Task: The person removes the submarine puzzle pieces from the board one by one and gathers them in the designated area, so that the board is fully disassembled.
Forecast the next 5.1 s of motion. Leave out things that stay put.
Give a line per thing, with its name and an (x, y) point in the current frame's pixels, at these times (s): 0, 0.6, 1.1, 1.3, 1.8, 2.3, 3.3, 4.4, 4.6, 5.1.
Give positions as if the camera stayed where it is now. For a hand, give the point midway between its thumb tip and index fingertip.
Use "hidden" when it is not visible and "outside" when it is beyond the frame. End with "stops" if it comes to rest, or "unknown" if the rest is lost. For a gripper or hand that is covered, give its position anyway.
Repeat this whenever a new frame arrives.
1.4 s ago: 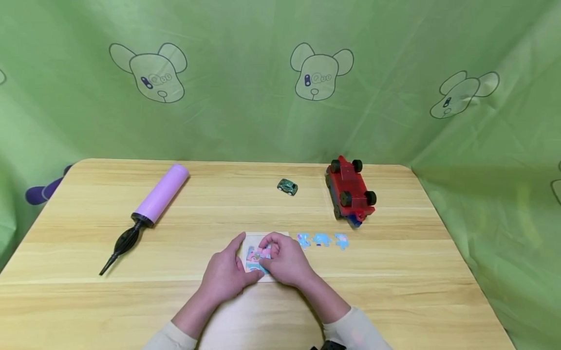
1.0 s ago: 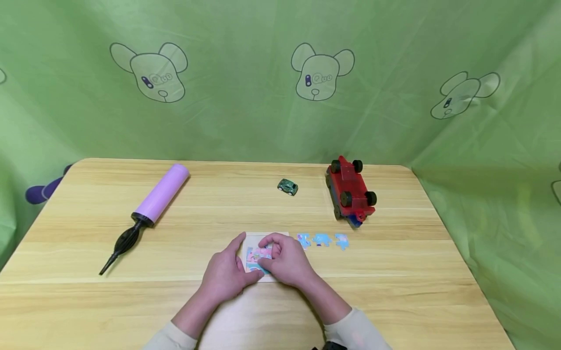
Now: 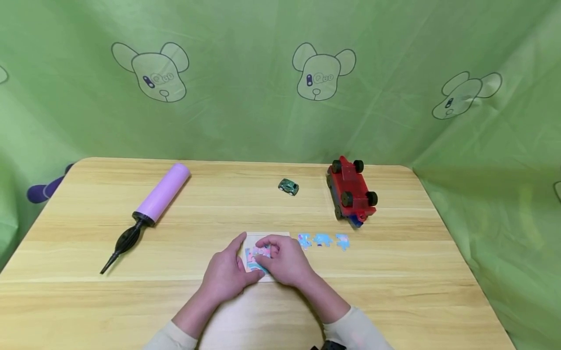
pink and blue puzzle edge piece: (255, 254) (256, 253) (257, 254) (257, 253) (265, 251) (291, 254) (309, 259) hidden hidden (312, 257)
right hand: (270, 252) (268, 253) (269, 254) (269, 255) (281, 251) (305, 256) (324, 260) (284, 254) stops

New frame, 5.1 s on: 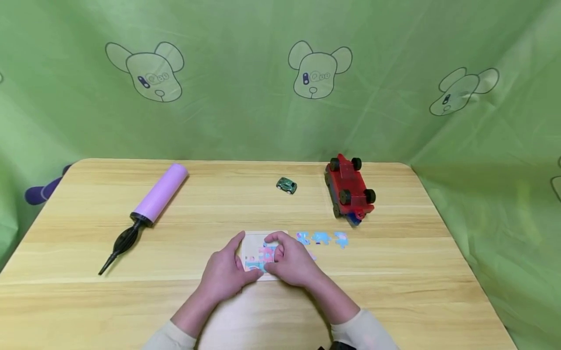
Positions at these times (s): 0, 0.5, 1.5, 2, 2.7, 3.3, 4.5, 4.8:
pink puzzle piece with tabs: (267, 254) (267, 253) (265, 254) (262, 256) (260, 257) (259, 259) (313, 256) (319, 258)
right hand: (279, 253) (280, 253) (280, 256) (279, 256) (278, 258) (277, 259) (329, 256) (335, 257)

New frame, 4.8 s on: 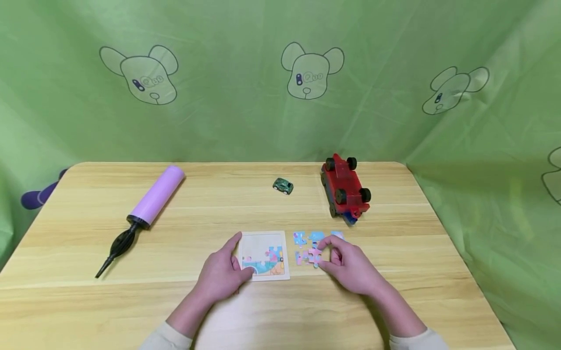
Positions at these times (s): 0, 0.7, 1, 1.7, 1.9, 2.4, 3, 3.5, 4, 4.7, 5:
blue puzzle piece with pink tab: (275, 254) (275, 254) (275, 254) (275, 254) (275, 254) (275, 253) (274, 253) (273, 254) (272, 255) (276, 258) (295, 258)
right hand: (331, 256) (336, 256) (333, 254) (293, 252) (288, 253) (286, 255) (287, 255) (287, 255) (291, 255) (294, 259) (312, 260)

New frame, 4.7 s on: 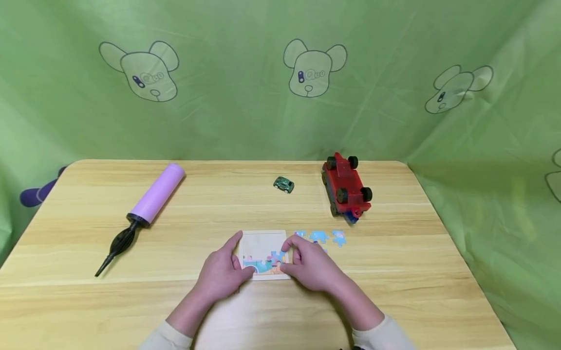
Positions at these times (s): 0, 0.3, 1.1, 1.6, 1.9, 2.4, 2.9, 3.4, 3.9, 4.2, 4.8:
blue puzzle piece with pink tab: (277, 258) (296, 258) (336, 257) stops
right hand: (295, 258) (313, 259) (351, 257) (358, 256) (358, 255) (343, 252) (305, 248) (274, 252) (268, 260) stops

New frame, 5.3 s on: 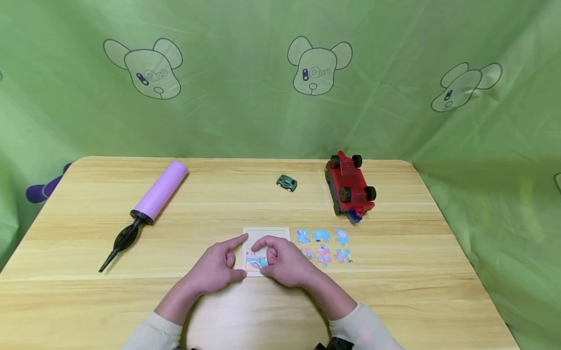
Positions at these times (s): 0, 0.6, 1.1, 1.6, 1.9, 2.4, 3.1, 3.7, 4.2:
orange and blue puzzle corner piece: (253, 263) (253, 264) (253, 264) (253, 264) (254, 264) (253, 265) (252, 266) (278, 271) (302, 277)
right hand: (271, 260) (270, 266) (270, 265) (270, 265) (270, 266) (270, 265) (269, 267) (293, 271) (318, 279)

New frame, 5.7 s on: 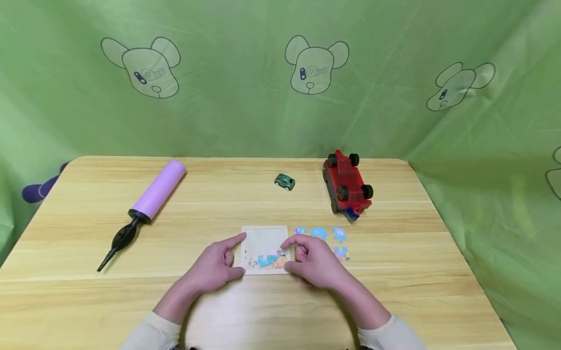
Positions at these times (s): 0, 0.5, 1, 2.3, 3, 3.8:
turquoise puzzle edge piece: (266, 262) (265, 261) (266, 260) (264, 264) (283, 266) (316, 275)
right hand: (297, 256) (285, 259) (285, 260) (282, 266) (302, 268) (334, 276)

